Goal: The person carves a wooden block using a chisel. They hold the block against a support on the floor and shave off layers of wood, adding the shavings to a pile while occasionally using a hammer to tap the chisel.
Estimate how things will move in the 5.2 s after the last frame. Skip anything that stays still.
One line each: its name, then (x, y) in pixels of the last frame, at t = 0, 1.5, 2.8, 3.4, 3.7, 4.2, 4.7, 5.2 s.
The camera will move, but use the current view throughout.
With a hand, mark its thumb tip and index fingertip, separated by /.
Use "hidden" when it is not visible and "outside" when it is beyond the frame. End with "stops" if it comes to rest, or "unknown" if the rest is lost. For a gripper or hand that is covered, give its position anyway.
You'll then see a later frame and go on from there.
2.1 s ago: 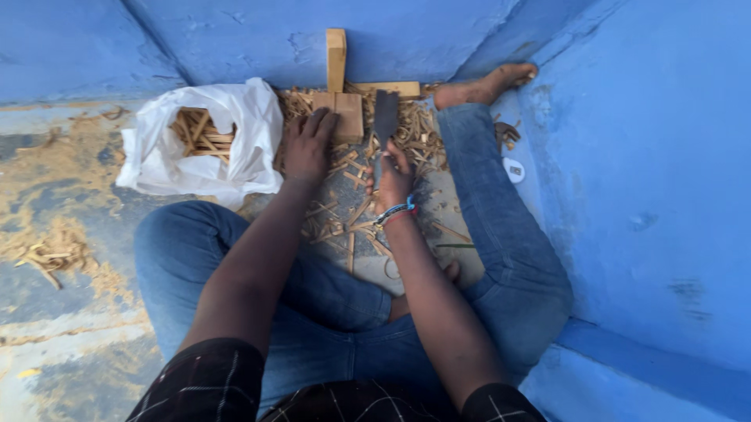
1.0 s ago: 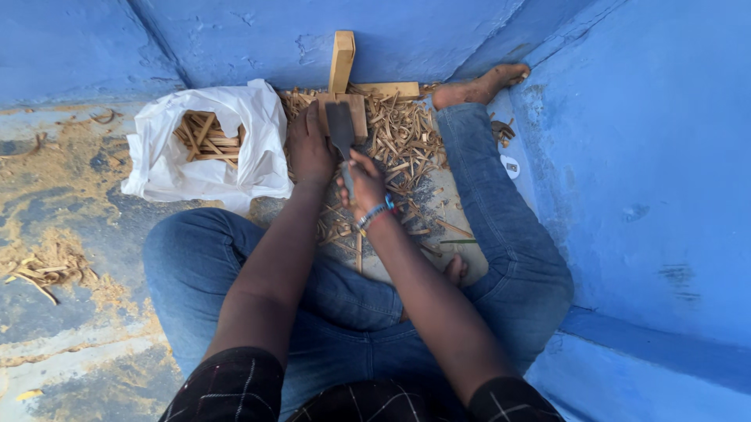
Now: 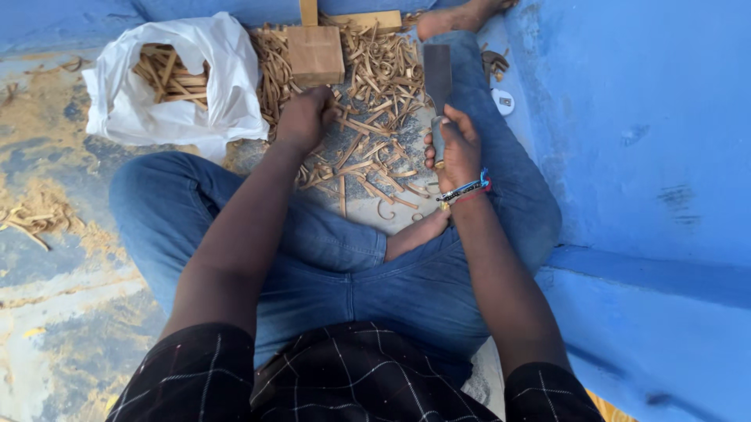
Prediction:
wide chisel with grey handle: (439, 103) (442, 97) (498, 108) (450, 113) (433, 121) (426, 124) (418, 126) (406, 129)
thin wooden strip: hidden hidden hidden (382, 144) (373, 130) (365, 112) (340, 84) (317, 48)
left hand: (334, 112)/(327, 103) (183, 81)/(190, 73) (439, 188)/(444, 180) (381, 147)/(381, 122) (375, 136)/(371, 116) (363, 118)/(370, 108) (341, 92)/(332, 96) (319, 51)/(311, 54)
right hand: (442, 122)/(442, 109) (451, 121)/(449, 105) (493, 122)/(499, 112) (449, 128)/(452, 118) (437, 135)/(437, 124) (428, 137)/(428, 128) (422, 139)/(422, 129) (410, 145)/(410, 134)

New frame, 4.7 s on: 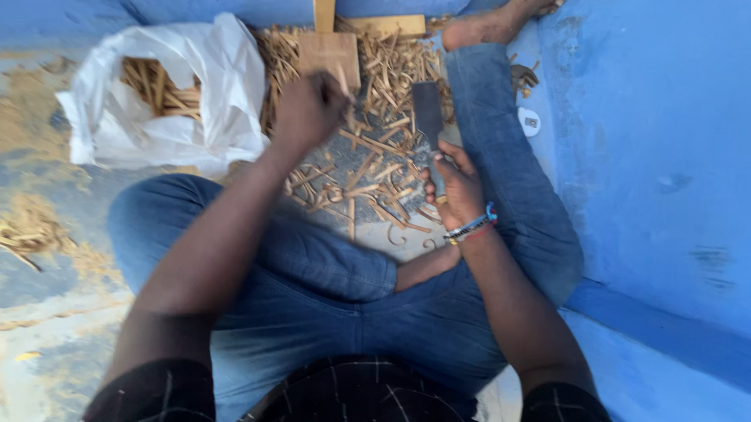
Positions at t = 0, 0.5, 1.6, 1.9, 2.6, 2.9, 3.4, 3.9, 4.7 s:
wide chisel with grey handle: (432, 140) (418, 142) (399, 83) (366, 121) (340, 107) (345, 81) (399, 71) (370, 86) (358, 101)
thin wooden strip: (345, 91) (321, 43) (321, 45) (321, 45) (321, 45) (315, 42) (306, 36) (315, 35) (321, 38)
left hand: (346, 99)/(336, 103) (323, 45)/(314, 48) (300, 83)/(291, 43) (347, 111)/(362, 132) (341, 114)/(355, 129) (343, 77)/(359, 101) (304, 78)/(307, 66) (313, 77)/(313, 63) (313, 74)/(318, 58)
right hand: (435, 157)/(436, 142) (421, 162)/(422, 147) (402, 123)/(407, 92) (369, 142)/(370, 118) (351, 133)/(346, 118) (348, 96)/(344, 78) (392, 103)/(405, 80) (370, 114)/(376, 94) (360, 124)/(363, 106)

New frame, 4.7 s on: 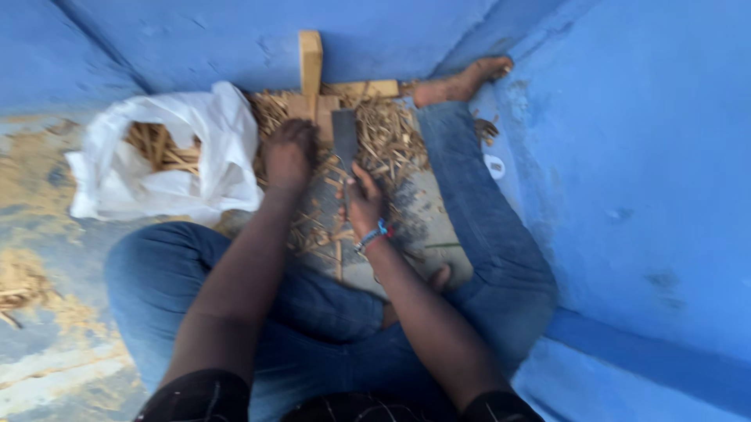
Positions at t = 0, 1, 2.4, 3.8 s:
wide chisel with grey handle: (346, 161) (329, 172) (376, 159) (328, 142)
left hand: (308, 139)/(312, 127) (329, 165)/(340, 181) (313, 151)/(317, 134) (324, 137)/(326, 100)
right hand: (348, 179)/(350, 164) (334, 191)/(333, 172) (373, 164)/(367, 159) (334, 158)/(333, 140)

